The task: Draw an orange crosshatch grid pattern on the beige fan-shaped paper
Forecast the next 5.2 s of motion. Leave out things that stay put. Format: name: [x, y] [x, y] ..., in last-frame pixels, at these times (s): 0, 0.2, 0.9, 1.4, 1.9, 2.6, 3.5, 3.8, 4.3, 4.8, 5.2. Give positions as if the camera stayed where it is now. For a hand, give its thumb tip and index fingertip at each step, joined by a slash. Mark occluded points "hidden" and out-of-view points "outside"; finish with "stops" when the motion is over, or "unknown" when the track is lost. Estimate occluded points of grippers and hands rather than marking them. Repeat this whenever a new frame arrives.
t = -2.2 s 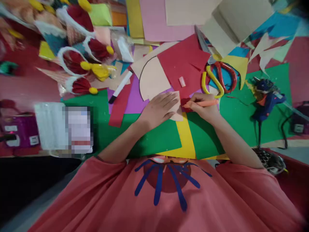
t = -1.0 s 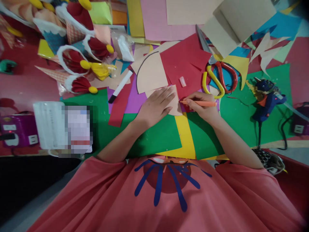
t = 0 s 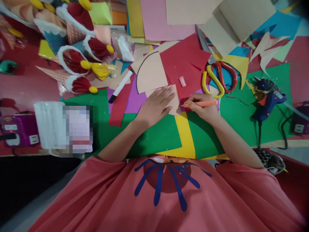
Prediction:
orange marker: [200, 104] [201, 104] [202, 105] [201, 106] [201, 106] [200, 107] [208, 99] [205, 98] [203, 98] stops
beige fan-shaped paper with orange lines: [168, 99] [168, 99] [169, 99] [169, 100] [169, 100] [169, 100] [174, 110] [174, 112] stops
left hand: [173, 106]/[177, 93] [172, 106]/[177, 94] [178, 110]/[177, 94] [178, 111]/[177, 94] [178, 110]/[176, 94] [178, 110]/[176, 94] [175, 114]/[180, 107] [176, 116]/[182, 108] stops
right hand: [186, 103]/[186, 107] [187, 104]/[187, 109] [184, 102]/[186, 108] [184, 104]/[189, 111] [184, 103]/[188, 111] [185, 107]/[192, 114] [191, 95]/[189, 95] [189, 93]/[192, 100] [188, 94]/[191, 102] stops

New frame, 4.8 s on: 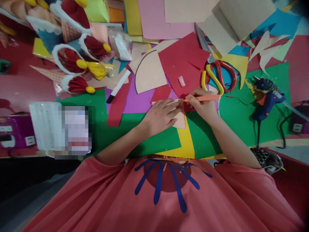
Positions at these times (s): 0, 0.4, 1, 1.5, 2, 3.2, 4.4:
beige fan-shaped paper with orange lines: [174, 113] [174, 113] [173, 108] [173, 108] [173, 108] [173, 105] [172, 104]
left hand: [176, 117]/[180, 110] [176, 116]/[180, 109] [174, 113]/[180, 103] [174, 112]/[179, 103] [175, 112]/[180, 102] [173, 109]/[179, 99] [173, 108]/[178, 98]
right hand: [187, 95]/[191, 103] [186, 95]/[191, 103] [187, 93]/[186, 99] [185, 95]/[185, 100] [185, 96]/[186, 102] [185, 98]/[188, 105] [185, 102]/[189, 108]

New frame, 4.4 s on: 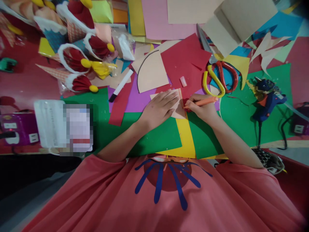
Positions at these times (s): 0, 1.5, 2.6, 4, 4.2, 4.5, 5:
orange marker: [201, 102] [205, 105] [201, 106] [209, 99] [206, 98] [204, 99] [204, 99]
beige fan-shaped paper with orange lines: [173, 104] [171, 100] [171, 100] [177, 112] stops
left hand: [174, 108]/[179, 98] [173, 107]/[176, 94] [177, 110]/[177, 94] [177, 117]/[181, 109] stops
right hand: [186, 102]/[190, 108] [187, 103]/[190, 110] [185, 105]/[189, 112] [193, 92]/[190, 99] [189, 93]/[189, 99] [187, 95]/[187, 101] [187, 95]/[186, 101]

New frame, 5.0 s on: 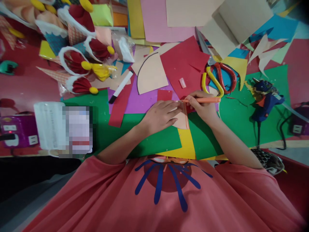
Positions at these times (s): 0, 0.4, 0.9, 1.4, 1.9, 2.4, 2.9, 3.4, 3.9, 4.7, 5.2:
beige fan-shaped paper with orange lines: [177, 113] [177, 113] [177, 113] [177, 113] [176, 108] [176, 107] [175, 106] [175, 105] [175, 103] stops
left hand: [178, 118]/[181, 111] [177, 117]/[180, 111] [177, 117]/[181, 110] [177, 117]/[180, 111] [175, 113]/[180, 103] [175, 112]/[180, 101] [174, 111]/[180, 100] [174, 110]/[179, 99] [174, 110]/[178, 98] stops
right hand: [187, 96]/[186, 102] [186, 98]/[186, 104] [186, 96]/[187, 102] [185, 98]/[188, 105] [191, 93]/[190, 100] [185, 98]/[186, 102] [190, 96]/[190, 102] [186, 98]/[188, 105] [190, 97]/[191, 104] [185, 99]/[188, 106] [185, 102]/[190, 109]

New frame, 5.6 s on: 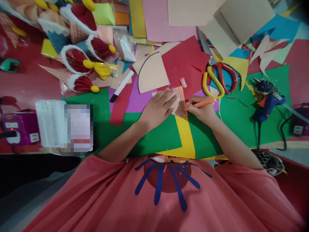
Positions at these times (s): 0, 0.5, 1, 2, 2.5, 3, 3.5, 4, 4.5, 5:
orange marker: [201, 104] [200, 105] [200, 106] [209, 100] [203, 101] [203, 101] [202, 101] [203, 101] [202, 102] [208, 102]
beige fan-shaped paper with orange lines: [175, 102] [175, 102] [175, 101] [179, 112] [179, 113] [179, 113] [179, 114] [179, 108] stops
left hand: [174, 108]/[178, 96] [174, 108]/[178, 96] [173, 108]/[177, 96] [177, 115]/[181, 109] [177, 117]/[180, 109] [178, 117]/[180, 109] [178, 116]/[179, 110] [175, 112]/[181, 102] stops
right hand: [185, 104]/[190, 111] [185, 107]/[189, 114] [184, 109]/[190, 114] [193, 94]/[191, 97] [188, 96]/[187, 101] [187, 96]/[187, 102] [186, 99]/[188, 106] [188, 97]/[188, 103] [186, 98]/[188, 104] [192, 95]/[190, 103]

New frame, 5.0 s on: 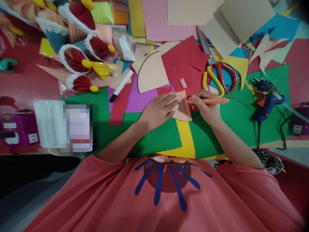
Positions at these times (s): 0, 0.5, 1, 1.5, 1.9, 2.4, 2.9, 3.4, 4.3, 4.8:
orange marker: [208, 101] [202, 102] [206, 100] [202, 102] [201, 102] [207, 103] [202, 103] stops
right hand: [191, 95]/[190, 103] [185, 99]/[187, 104] [189, 99]/[191, 106] [185, 98]/[188, 105] [185, 101]/[190, 108] [190, 99]/[193, 107] [185, 101]/[190, 107] [186, 101]/[191, 108] [186, 106]/[191, 112] [187, 107]/[192, 113]

